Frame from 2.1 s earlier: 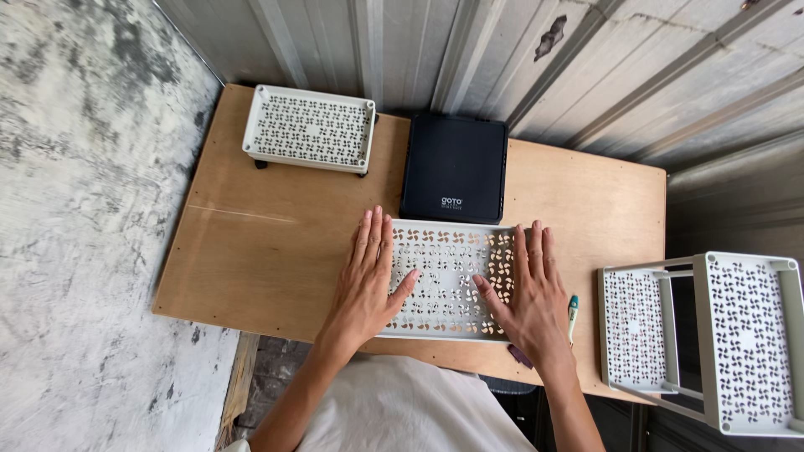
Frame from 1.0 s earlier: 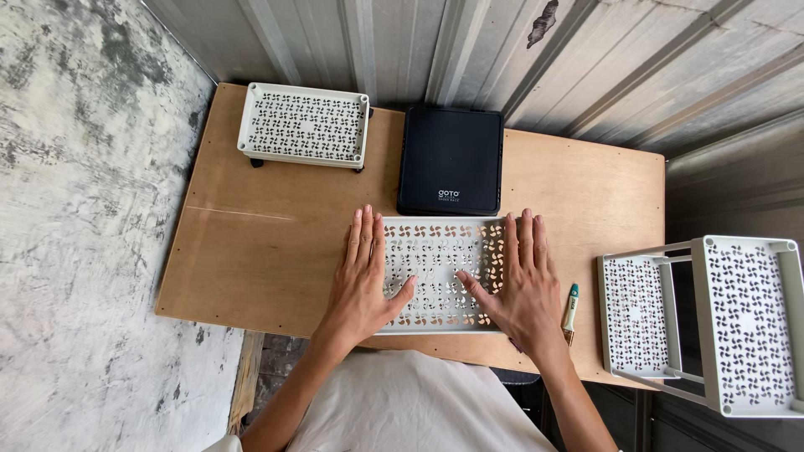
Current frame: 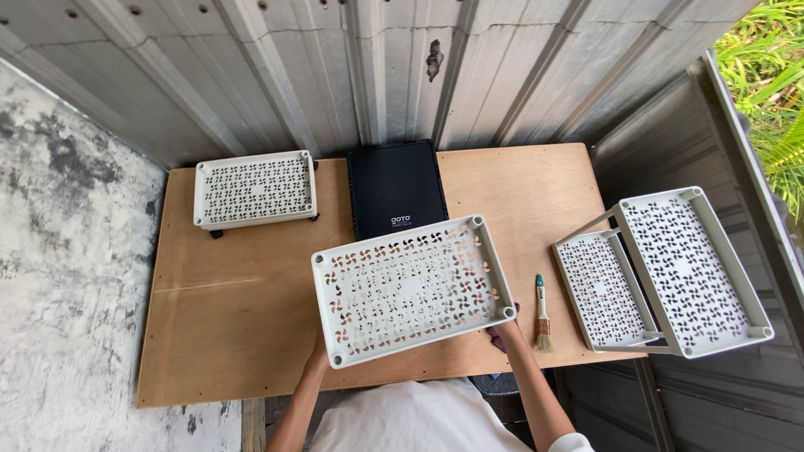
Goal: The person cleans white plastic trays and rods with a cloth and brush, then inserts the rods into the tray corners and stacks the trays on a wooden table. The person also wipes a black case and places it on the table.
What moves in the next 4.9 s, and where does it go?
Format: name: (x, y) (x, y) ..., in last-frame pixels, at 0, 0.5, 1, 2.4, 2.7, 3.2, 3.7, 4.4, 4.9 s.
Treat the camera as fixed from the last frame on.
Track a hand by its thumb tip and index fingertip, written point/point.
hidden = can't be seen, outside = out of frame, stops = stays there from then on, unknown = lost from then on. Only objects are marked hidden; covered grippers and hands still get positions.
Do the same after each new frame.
white two-tier wheeled rack: (412, 290) (487, 196) (513, 149) (559, 144) (566, 149) stops
black lid with GOTO logo: (397, 188) (397, 188) (397, 188) (397, 188) (397, 188) (397, 188) (397, 188) (384, 196) (385, 205)
left hand: (350, 312)/(354, 303) (412, 224)/(414, 220) (448, 174)/(450, 179) (502, 164)/(489, 159) (485, 184)/(481, 179) (391, 285)/(393, 279) (357, 240)/(332, 226) (350, 210)/(339, 210) (351, 221)/(347, 241)
right hand: (477, 273)/(472, 284) (551, 213)/(540, 205) (591, 169)/(562, 161) (584, 175)/(595, 191) (551, 201)/(570, 205) (453, 292)/(444, 280) (439, 221)/(447, 210) (427, 197)/(426, 219) (429, 214)/(429, 217)

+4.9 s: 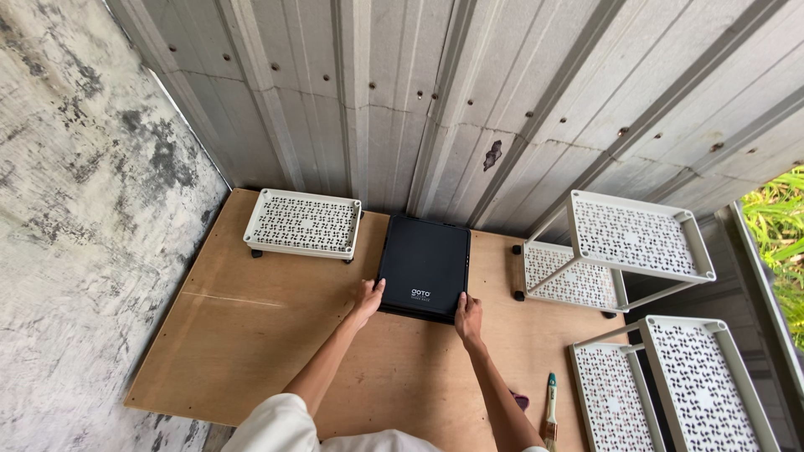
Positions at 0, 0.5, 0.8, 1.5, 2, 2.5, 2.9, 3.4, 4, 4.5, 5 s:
black lid with GOTO logo: (425, 265) (363, 329) (330, 347) (281, 352) (292, 336) (408, 355) (424, 371) (428, 367) (404, 339) (396, 334) (408, 335)
black tray holding crossed struts: (423, 272) (363, 332) (329, 351) hidden hidden (299, 340) stops
paintbrush with teal-tipped handle: (550, 412) (550, 412) (550, 412) (550, 412) (550, 412) (550, 412) (560, 405) (512, 347) (468, 375) (462, 376) (456, 373)
left hand: (389, 271)/(379, 289) (316, 348)/(310, 348) (274, 373)/(273, 374) (221, 383)/(221, 371) (222, 368)/(225, 355) (374, 356)/(377, 348) (387, 367)/(391, 367) (393, 351)/(383, 371) (368, 324)/(362, 343) (360, 320)/(358, 339) (371, 321)/(368, 339)
right hand: (463, 284)/(460, 287) (407, 360)/(406, 362) (369, 384)/(373, 378) (319, 388)/(335, 361) (334, 374)/(345, 357) (484, 383)/(488, 374) (551, 409)/(570, 405) (510, 349)/(509, 346) (470, 386)/(462, 380) (463, 380)/(458, 378) (459, 377)/(453, 373)

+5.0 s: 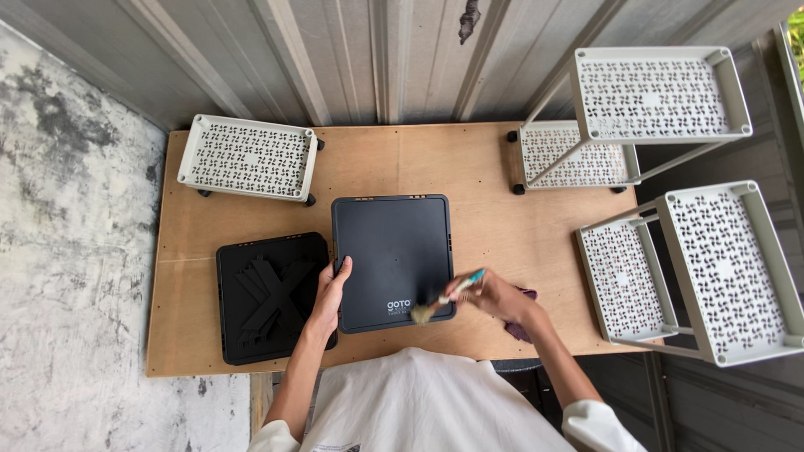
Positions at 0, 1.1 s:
black lid with GOTO logo: (393, 261) (449, 281)
paintbrush with teal-tipped handle: (448, 295) (485, 252)
left hand: (349, 258)/(351, 277) (399, 261)/(394, 281)
right hand: (454, 295)/(446, 292) (481, 265)/(476, 260)

